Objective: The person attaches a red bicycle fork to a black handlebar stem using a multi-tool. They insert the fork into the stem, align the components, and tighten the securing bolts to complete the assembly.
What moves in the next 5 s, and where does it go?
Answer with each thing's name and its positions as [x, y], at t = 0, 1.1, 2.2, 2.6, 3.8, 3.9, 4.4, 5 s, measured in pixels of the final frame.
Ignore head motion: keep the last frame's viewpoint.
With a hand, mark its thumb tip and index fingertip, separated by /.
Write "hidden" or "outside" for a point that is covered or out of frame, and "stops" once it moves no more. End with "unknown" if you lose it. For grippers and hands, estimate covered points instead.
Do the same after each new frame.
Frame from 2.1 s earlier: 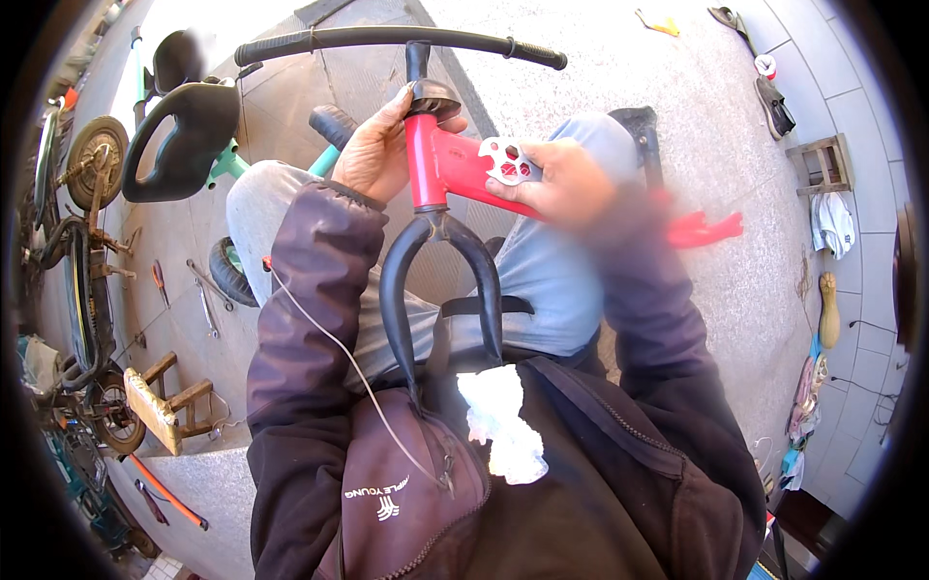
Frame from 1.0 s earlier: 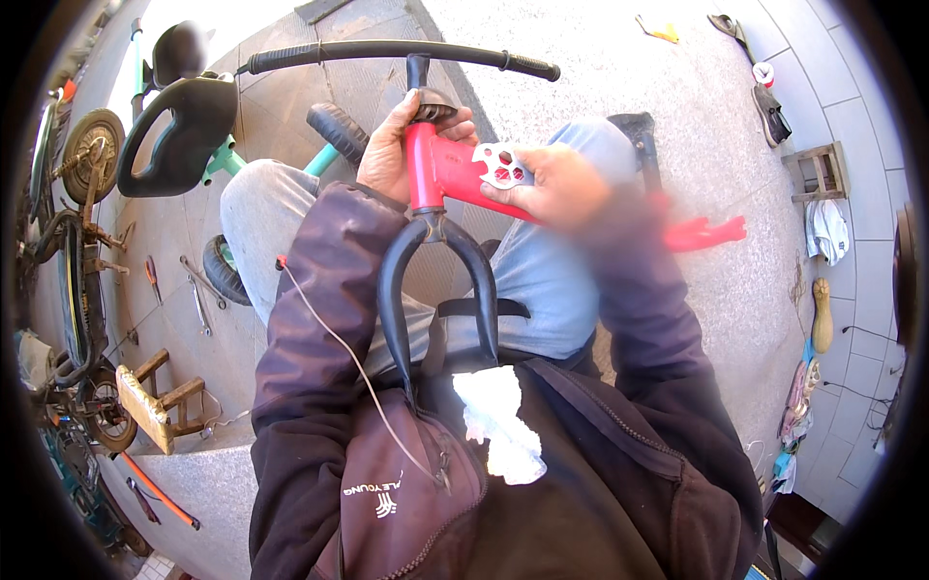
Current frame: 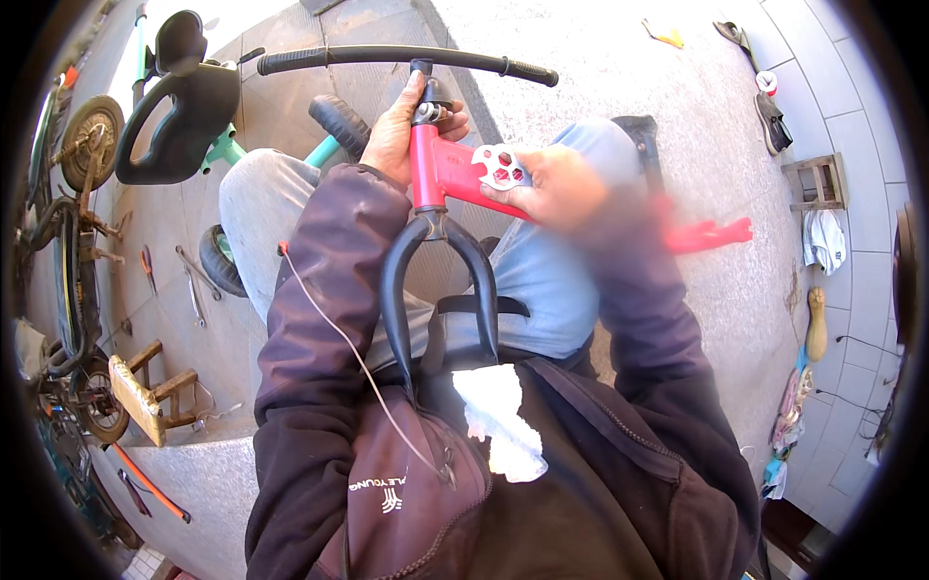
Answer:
red bicycle frame with black handlebar and fork: [433, 167] [372, 145] [314, 264] [338, 287] [383, 276] [390, 276] [409, 255] [419, 228]
flat silver multi-hole wrench: [504, 168] [451, 152] [358, 228] [363, 244] [381, 242] [389, 247] [405, 219] [392, 270]
left hand: [413, 77]/[448, 103] [299, 72]/[377, 83] [198, 294]/[261, 232] [322, 364]/[322, 336] [287, 312]/[306, 272] [308, 309]/[311, 268] [350, 290]/[349, 263] [345, 284]/[347, 259]
right hand: [489, 192]/[499, 167] [449, 176]/[459, 116] [379, 203]/[344, 187] [382, 219]/[337, 213] [410, 241]/[386, 225] [415, 240]/[394, 227] [432, 223]/[417, 202] [395, 296]/[393, 241]

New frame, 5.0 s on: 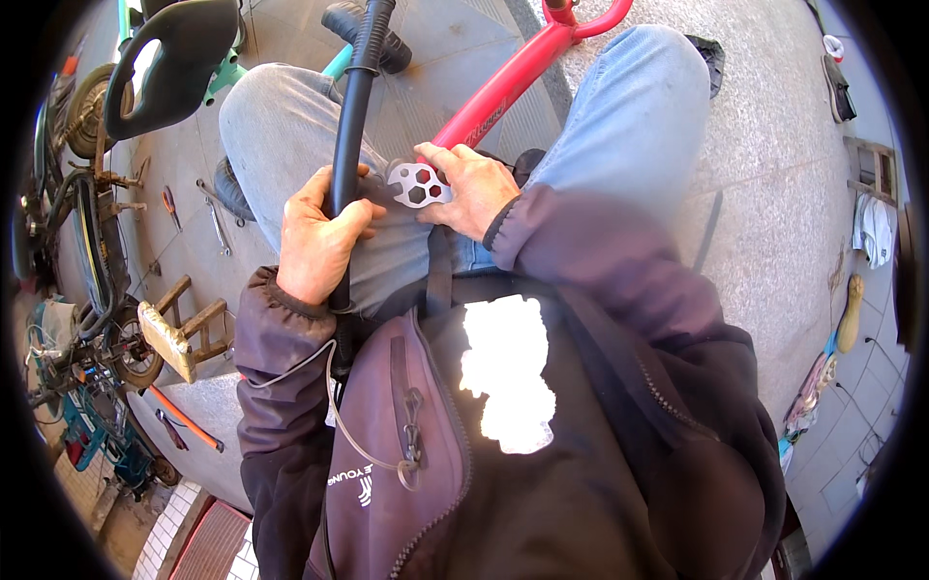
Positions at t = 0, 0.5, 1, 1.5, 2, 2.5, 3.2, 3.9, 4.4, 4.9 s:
red bicycle frame with black handlebar and fork: [453, 136] [456, 133] [460, 124] [458, 129] [444, 171] [437, 166] [435, 165] [465, 137] [462, 142] [432, 172]
flat silver multi-hole wrench: [422, 184] [421, 184] [418, 186] [415, 180] [481, 146] [457, 157] [454, 155] [413, 187] [412, 185] [457, 148]
left hand: [365, 203]/[368, 175] [372, 203]/[373, 173] [384, 204]/[380, 167] [387, 214]/[379, 154] [388, 212]/[393, 170] [400, 216]/[380, 177] [396, 202]/[387, 161] [388, 211]/[383, 169] [391, 227]/[384, 171] [401, 216]/[398, 162]
right hand: [425, 212]/[423, 151] [422, 206]/[408, 146] [417, 196]/[397, 137] [410, 203]/[398, 149] [450, 164]/[457, 166] [423, 186]/[426, 184] [418, 192]/[425, 182] [402, 217]/[387, 152] [399, 227]/[381, 177] [422, 169]/[422, 167]

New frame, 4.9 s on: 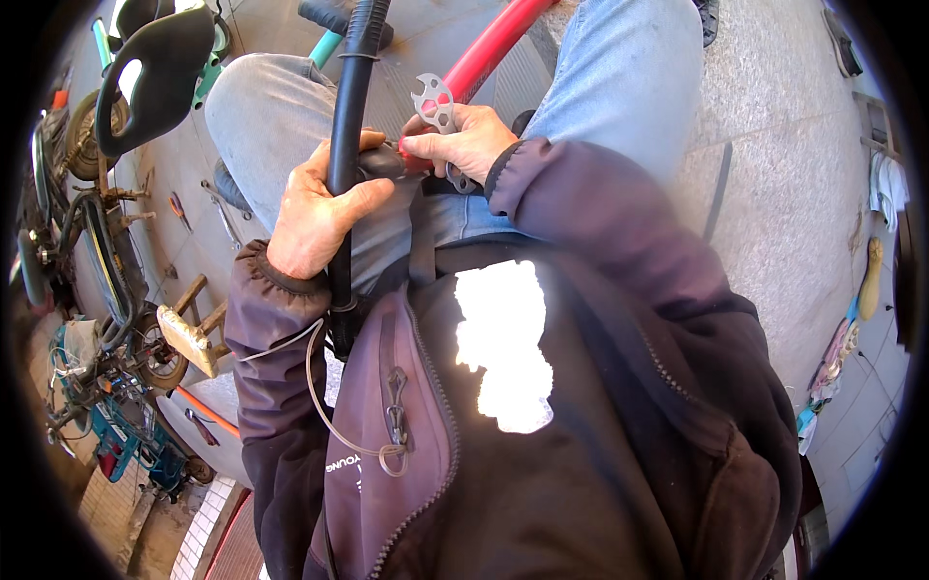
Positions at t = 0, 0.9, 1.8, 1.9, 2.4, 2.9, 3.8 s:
red bicycle frame with black handlebar and fork: [415, 142] [441, 109] [437, 105] [408, 165] [391, 160] [440, 142] [348, 199]
flat silver multi-hole wrench: [440, 116] [419, 132] [414, 133] [430, 118] [424, 93] [475, 89] [361, 30]
left hand: [383, 189]/[379, 137] [369, 204]/[356, 148] [348, 226]/[346, 160] [344, 225]/[345, 160] [308, 223]/[314, 149] [330, 216]/[364, 141] [281, 300]/[264, 234]
right hand: [406, 141]/[408, 139] [390, 166]/[400, 167] [388, 167]/[397, 166] [398, 152]/[406, 150] [391, 127]/[398, 123] [442, 43]/[450, 68] [311, 58]/[347, 64]

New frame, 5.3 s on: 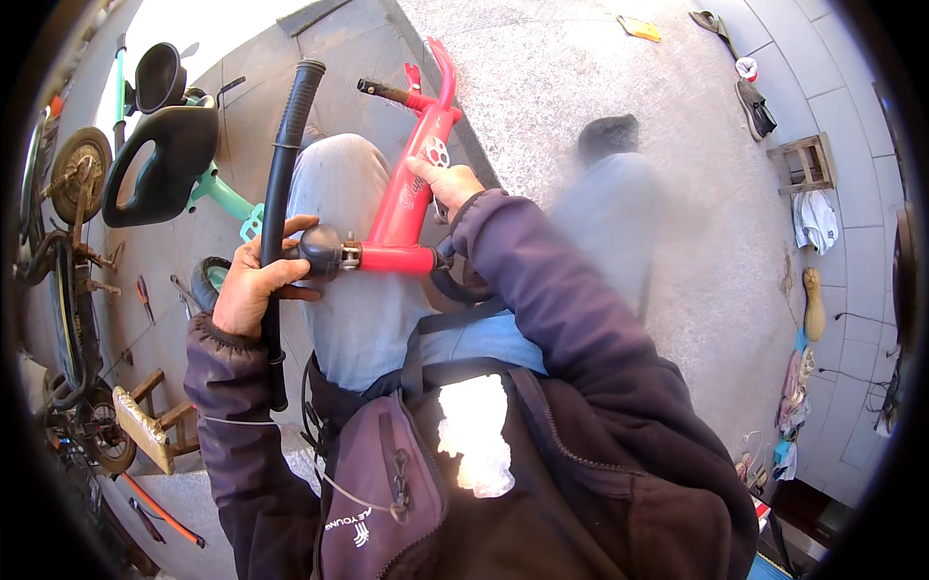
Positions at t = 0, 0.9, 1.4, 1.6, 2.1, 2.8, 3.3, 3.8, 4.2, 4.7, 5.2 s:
red bicycle frame with black handlebar and fork: [395, 249] [376, 248] [375, 257] [388, 252] [392, 249] [397, 197] [397, 194] [404, 181] [386, 246] stops
flat silver multi-hole wrench: [437, 159] [394, 216] [364, 202] [379, 174] [397, 154] [315, 245] [313, 240] [305, 236] [409, 188] [401, 203] [390, 233]
left hand: [302, 265]/[315, 217] [308, 255]/[312, 217] [309, 253]/[312, 215] [309, 262]/[305, 224] [307, 270]/[301, 232] [297, 271]/[292, 246] [288, 282]/[279, 262] [289, 280]/[285, 264] [290, 286]/[282, 258] [304, 249]/[314, 190] [304, 244]/[323, 218]
right hand: [411, 159]/[419, 181] [390, 232]/[378, 230] [361, 237]/[357, 215] [359, 201]/[348, 176] [360, 217]/[352, 184] [322, 269]/[316, 219] [319, 270]/[304, 222] [310, 264]/[298, 208] [397, 206]/[397, 215] [394, 217]/[385, 221] [388, 269]/[398, 221]

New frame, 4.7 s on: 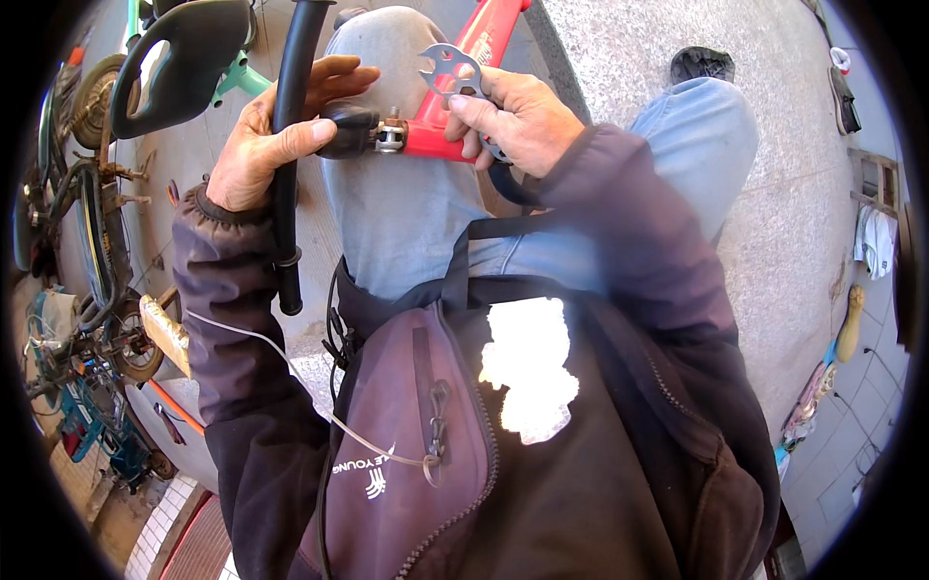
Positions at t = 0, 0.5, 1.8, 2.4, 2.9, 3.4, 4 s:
red bicycle frame with black handlebar and fork: [431, 133] [434, 138] [472, 111] [469, 122] [471, 118] [467, 116] [473, 121]
flat silver multi-hole wrench: [463, 87] [447, 120] [500, 104] [496, 111] [545, 78] [525, 110] [510, 80]
left hand: [334, 131]/[355, 66] [337, 126]/[365, 98] [373, 153]/[388, 30] [398, 149]/[380, 58] [393, 134]/[370, 56] [395, 124]/[380, 57] [401, 125]/[385, 56]
right hand: [454, 101]/[442, 106] [440, 162]/[457, 107] [497, 150]/[518, 119] [491, 159]/[509, 116] [530, 103]/[518, 111] [524, 121]/[491, 113] [537, 95]/[521, 71]

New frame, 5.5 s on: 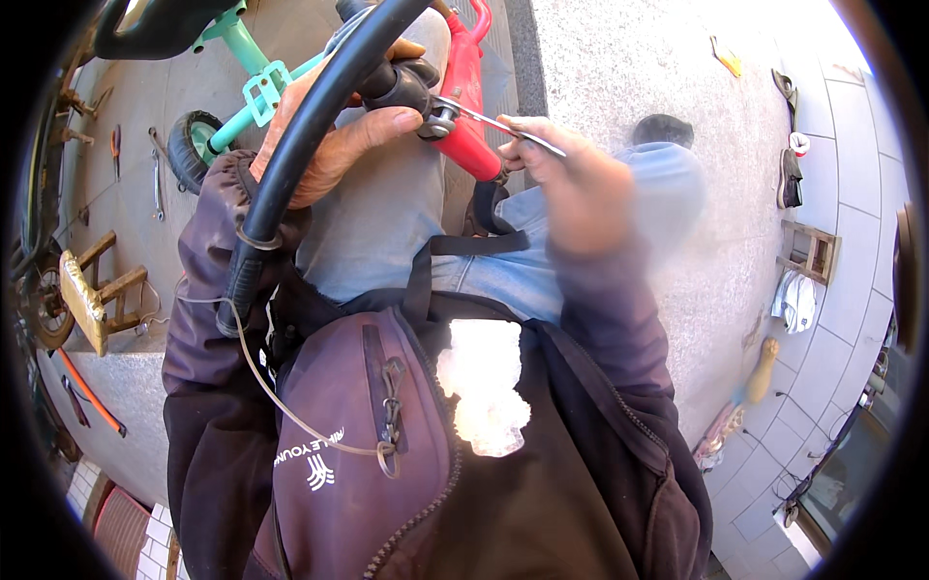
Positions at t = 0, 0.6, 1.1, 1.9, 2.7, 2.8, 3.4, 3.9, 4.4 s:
flat silver multi-hole wrench: [499, 126] [496, 116] [478, 113] [475, 116] [474, 103] [460, 107] [471, 116] stops
left hand: [413, 122]/[414, 50] [411, 122]/[413, 49] [403, 124]/[402, 52] [401, 121]/[403, 53] [401, 123]/[401, 55] [398, 123]/[399, 56] [400, 126]/[399, 55] [402, 124]/[397, 64] [302, 66]/[334, 44]
right hand: [520, 151]/[513, 124] [518, 139]/[516, 111] [508, 136]/[501, 107] [524, 149]/[508, 113] [522, 147]/[508, 110] [521, 143]/[502, 110] [523, 150]/[511, 113] [505, 153]/[502, 116] [510, 159]/[502, 125]

